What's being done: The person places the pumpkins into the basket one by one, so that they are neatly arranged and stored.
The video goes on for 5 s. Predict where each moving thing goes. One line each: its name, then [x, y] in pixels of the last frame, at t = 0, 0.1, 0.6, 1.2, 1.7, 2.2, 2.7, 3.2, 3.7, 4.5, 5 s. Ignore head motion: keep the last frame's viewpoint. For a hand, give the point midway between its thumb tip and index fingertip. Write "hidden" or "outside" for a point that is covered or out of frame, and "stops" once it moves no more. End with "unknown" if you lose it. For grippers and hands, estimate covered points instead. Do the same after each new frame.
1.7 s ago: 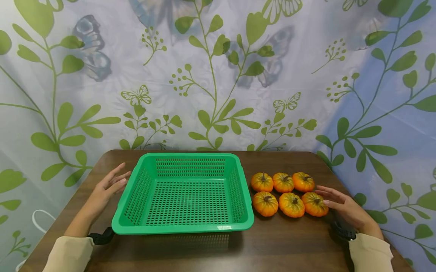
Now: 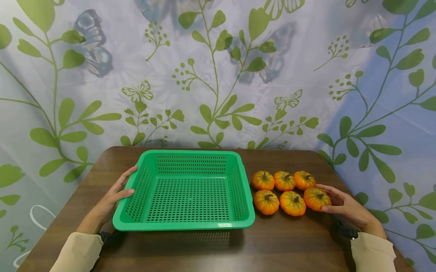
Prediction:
small orange pumpkin: [317, 199] [317, 198] [314, 190] [307, 183] [298, 180] [288, 178] [277, 176] [267, 176] [258, 175] [243, 174] [233, 175]
right hand: [322, 197] [322, 195] [319, 189] [312, 182] [304, 178] [294, 176] [283, 174] [272, 173] [263, 172] [246, 172] [236, 172]

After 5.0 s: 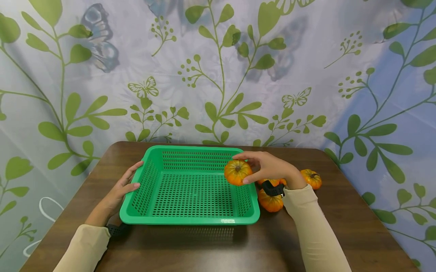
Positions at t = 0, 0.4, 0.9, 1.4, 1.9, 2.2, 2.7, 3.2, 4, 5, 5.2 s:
small orange pumpkin: [238, 172] [229, 171] [214, 170] [203, 171] [194, 173] [189, 173] [182, 177] [177, 180] [171, 176] [172, 180] [172, 180]
right hand: [241, 170] [232, 169] [216, 169] [205, 169] [196, 171] [191, 171] [185, 175] [181, 177] [175, 174] [180, 171] [181, 167]

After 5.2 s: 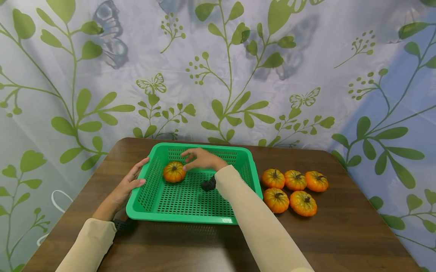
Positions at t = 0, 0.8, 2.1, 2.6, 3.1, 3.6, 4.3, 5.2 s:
right hand: [184, 162] [183, 148] [211, 139] [218, 149] [231, 159] [254, 162] [274, 170] [300, 177]

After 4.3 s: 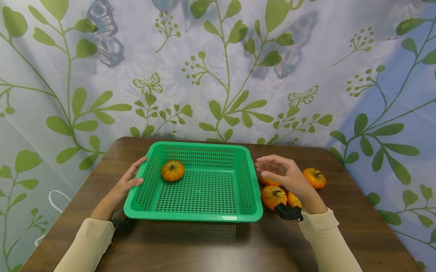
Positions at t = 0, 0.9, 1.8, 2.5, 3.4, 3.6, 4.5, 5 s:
small yellow-orange pumpkin: [300, 201] [300, 201] [300, 201] [300, 201] [301, 199] [301, 199] [301, 193] [300, 187]
right hand: [263, 169] [291, 177] [303, 185] [304, 193] [303, 199] [302, 199] [303, 192] [303, 186]

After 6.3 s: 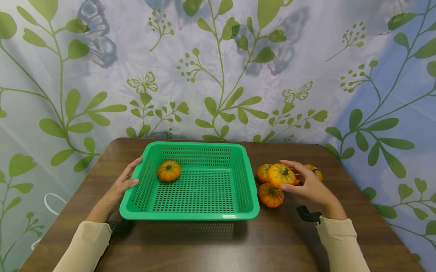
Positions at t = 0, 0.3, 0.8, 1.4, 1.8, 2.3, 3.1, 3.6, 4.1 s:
small yellow-orange pumpkin: [281, 176] [276, 175] [266, 173] [255, 173] [249, 173] [241, 168] [220, 167] [209, 168] [202, 166]
right hand: [284, 174] [280, 172] [270, 170] [259, 171] [252, 171] [243, 167] [221, 166] [210, 167] [203, 165]

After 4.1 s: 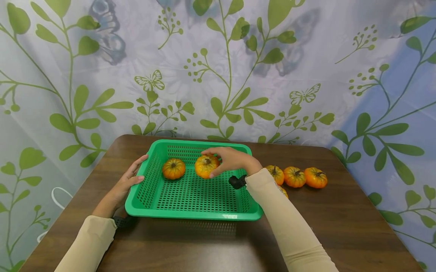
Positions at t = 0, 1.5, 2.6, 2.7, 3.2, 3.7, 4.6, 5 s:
small yellow-orange pumpkin: [207, 166] [196, 168] stops
right hand: [208, 165] [200, 166] [199, 169] [198, 169] [198, 168] [201, 166] [206, 153] [210, 148]

